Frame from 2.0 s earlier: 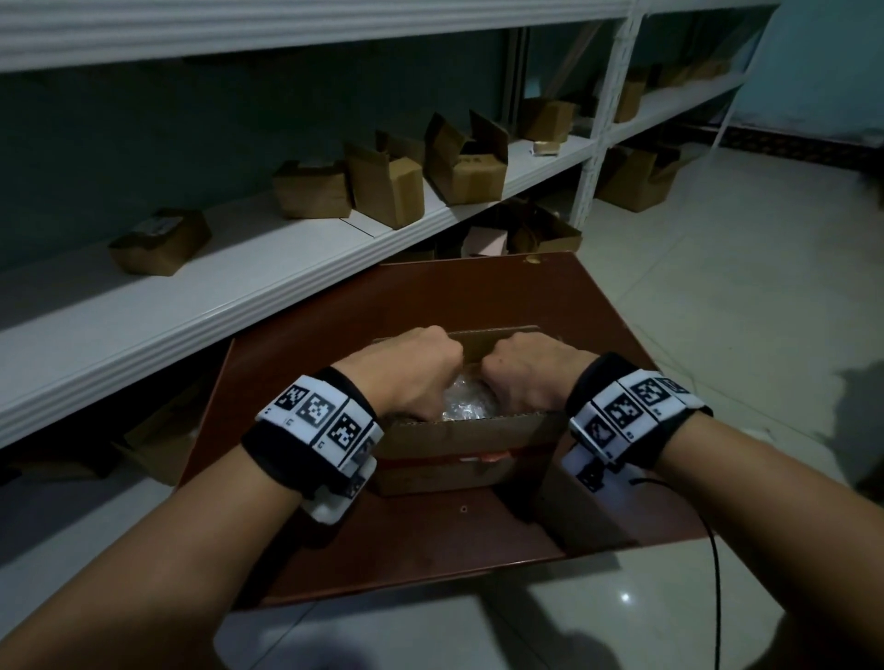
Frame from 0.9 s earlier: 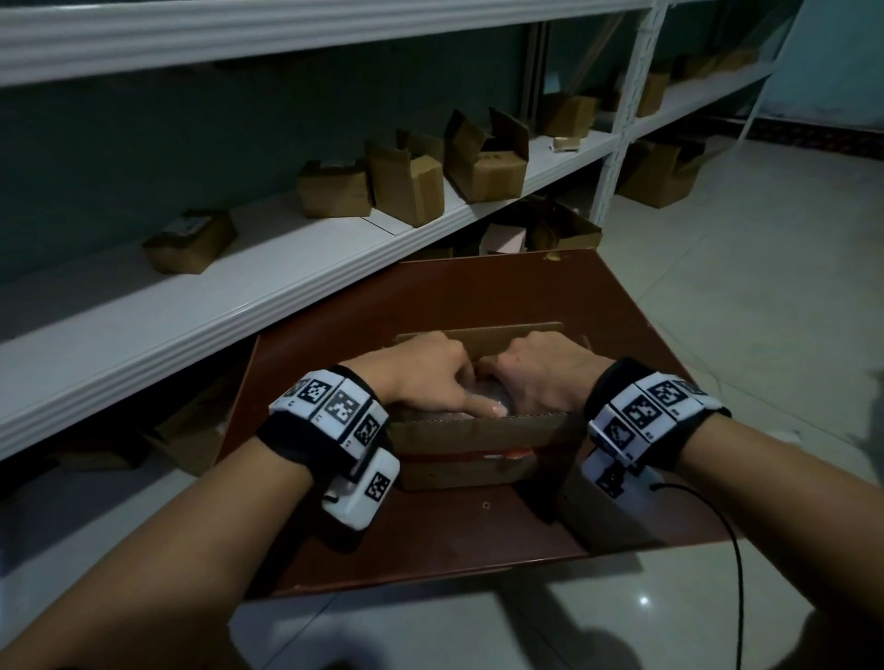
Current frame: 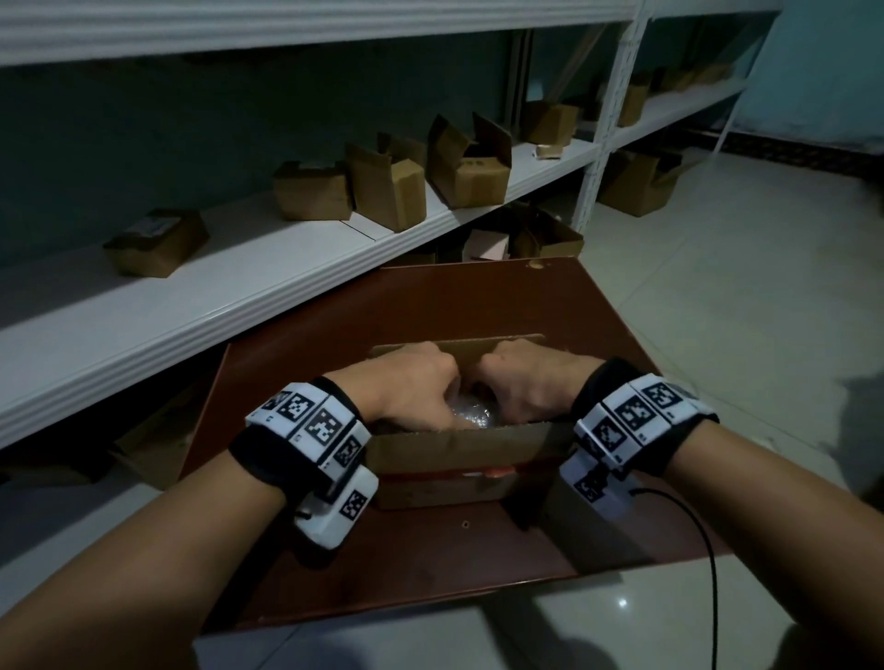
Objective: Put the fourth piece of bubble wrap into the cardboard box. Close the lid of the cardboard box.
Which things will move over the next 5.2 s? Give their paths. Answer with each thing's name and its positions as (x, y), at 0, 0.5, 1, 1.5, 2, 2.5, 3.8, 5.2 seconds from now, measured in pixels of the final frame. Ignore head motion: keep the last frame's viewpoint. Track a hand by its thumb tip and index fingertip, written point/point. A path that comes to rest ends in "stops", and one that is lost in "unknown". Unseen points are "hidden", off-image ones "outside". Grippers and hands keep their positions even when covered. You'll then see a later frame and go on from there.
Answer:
clear bubble wrap piece: (472, 410) (468, 413) (446, 412) (455, 410) (460, 410) (458, 410) (443, 407) (443, 407)
left hand: (468, 428)/(444, 414) (464, 422)/(447, 404) (422, 358)/(429, 324) (432, 416)/(440, 319) (426, 430)/(429, 358) (420, 432)/(424, 370) (421, 429)/(423, 309) (424, 428)/(410, 324)
right hand: (484, 418)/(476, 402) (477, 414)/(482, 403) (486, 408)/(472, 396) (480, 410)/(464, 391) (484, 409)/(465, 393) (498, 419)/(461, 382) (553, 341)/(566, 351) (507, 408)/(522, 394)

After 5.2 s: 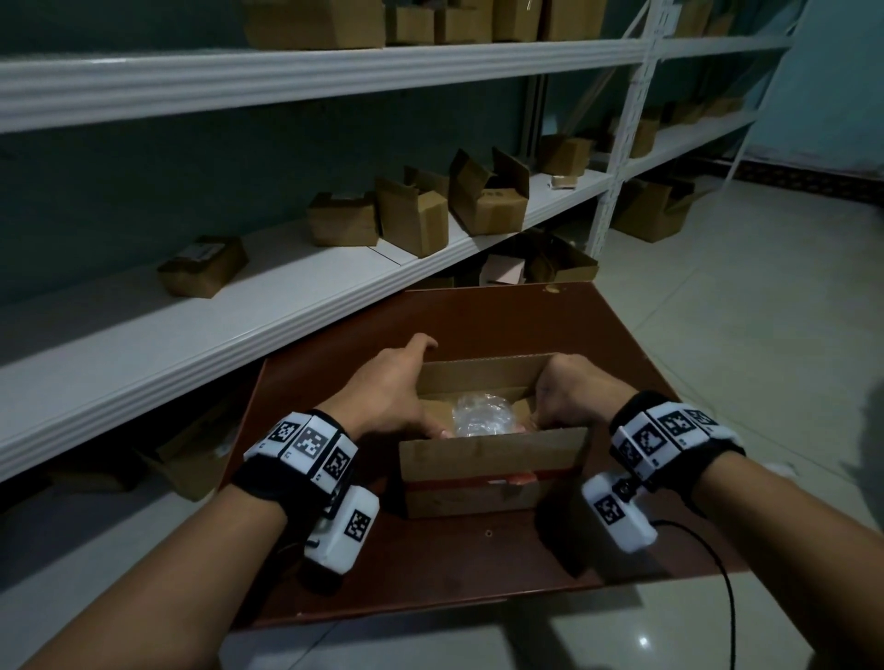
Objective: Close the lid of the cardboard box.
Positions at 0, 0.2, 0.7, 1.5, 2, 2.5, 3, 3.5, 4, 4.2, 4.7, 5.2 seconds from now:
left hand: (451, 440)/(437, 344) (459, 433)/(444, 378) (450, 438)/(441, 381) (471, 453)/(456, 380) (469, 450)/(459, 359) (467, 455)/(448, 384) (466, 449)/(485, 388) (462, 437)/(478, 399) (467, 434)/(452, 404) stops
right hand: (527, 424)/(541, 411) (522, 424)/(538, 417) (523, 425)/(537, 418) (521, 415)/(539, 419) (510, 344)/(522, 351) (497, 433)/(495, 371) (489, 397)/(488, 389) (494, 418)/(490, 390) (489, 419)/(488, 397) (488, 421)/(488, 398) (485, 428)/(483, 397) (489, 430)/(479, 398)

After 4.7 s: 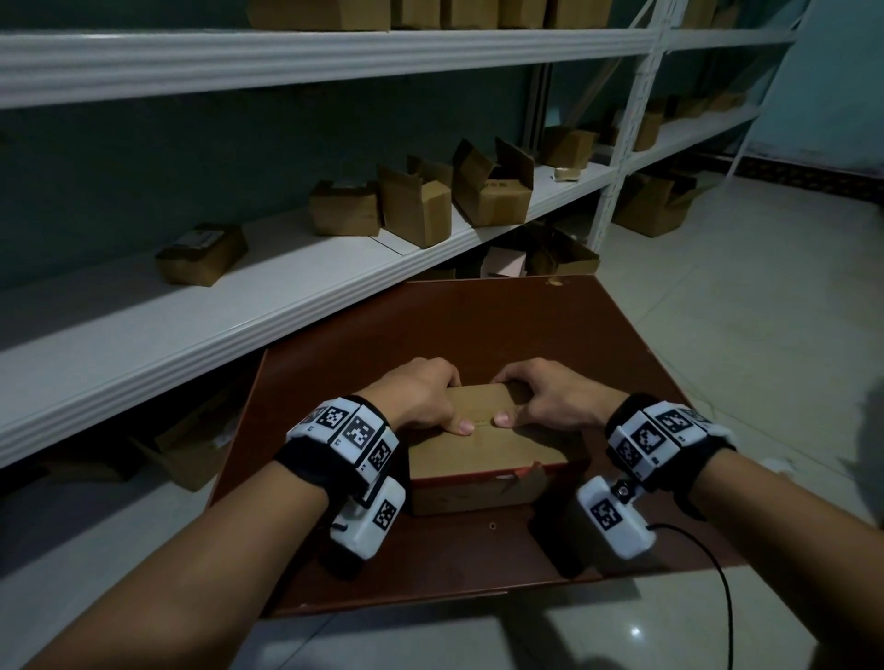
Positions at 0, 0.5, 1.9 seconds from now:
left hand: (471, 428)/(458, 395) (471, 431)/(457, 397) (489, 359)/(465, 362)
right hand: (491, 419)/(488, 388) (494, 421)/(485, 390) (483, 365)/(489, 384)

